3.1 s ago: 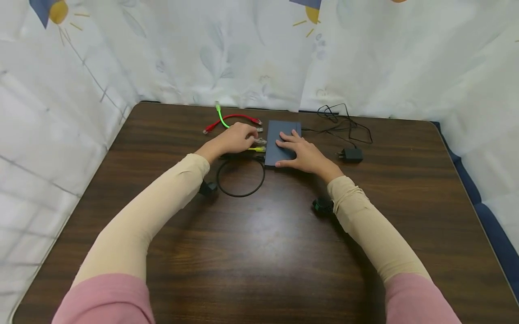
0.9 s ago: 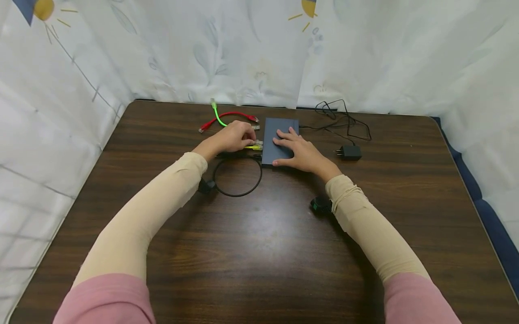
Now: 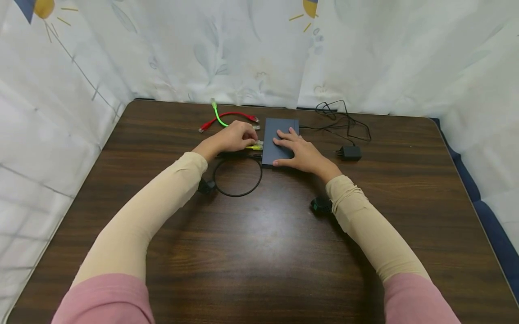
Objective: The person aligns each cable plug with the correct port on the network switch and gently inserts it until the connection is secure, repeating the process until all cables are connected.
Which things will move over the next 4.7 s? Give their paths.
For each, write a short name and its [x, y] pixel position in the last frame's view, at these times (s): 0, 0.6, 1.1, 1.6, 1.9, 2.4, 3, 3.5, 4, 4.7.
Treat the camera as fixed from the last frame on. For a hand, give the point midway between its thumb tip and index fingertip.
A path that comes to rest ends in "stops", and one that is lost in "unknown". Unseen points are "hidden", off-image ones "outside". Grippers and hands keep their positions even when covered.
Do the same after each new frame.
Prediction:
gray ethernet cable: [259, 142] [250, 141] [249, 142] [249, 142] [250, 142] [252, 142] [251, 142] [244, 142] stops
green ethernet cable: [224, 124] [224, 124] [224, 124] [224, 124] [224, 124] [224, 124] [224, 124] [224, 124] [224, 124] [241, 129]
left hand: [248, 141] [237, 141] [237, 142] [238, 142] [239, 141] [240, 142] [240, 141] [237, 136] [236, 131] [238, 130]

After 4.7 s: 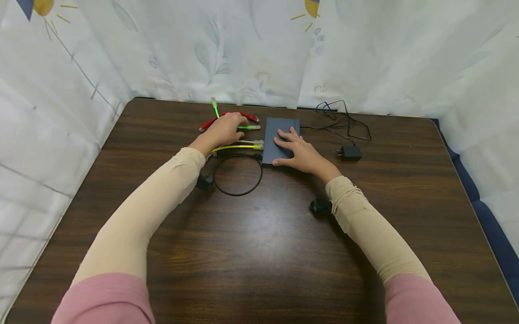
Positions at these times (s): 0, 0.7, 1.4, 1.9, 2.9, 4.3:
green ethernet cable: [242, 128] [246, 135] [250, 133] [251, 133] [252, 134] [253, 137]

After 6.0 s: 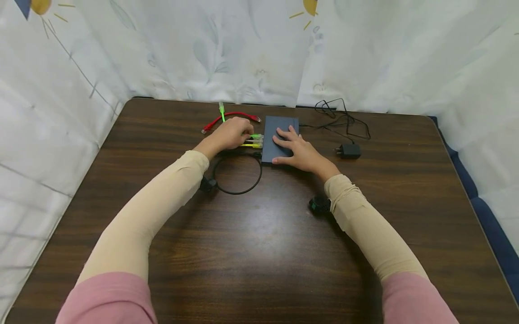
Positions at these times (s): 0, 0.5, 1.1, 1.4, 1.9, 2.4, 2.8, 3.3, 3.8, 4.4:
green ethernet cable: [254, 136] [256, 135] [259, 135] [257, 136] [242, 131] stops
red ethernet cable: [231, 113] [231, 113] [231, 113] [231, 113] [231, 113] [231, 113] [252, 115] [255, 115] [256, 116] [259, 122]
left hand: [243, 136] [243, 136] [243, 135] [244, 136] [242, 132] [244, 116] [245, 114] [247, 119] [245, 119] [247, 126]

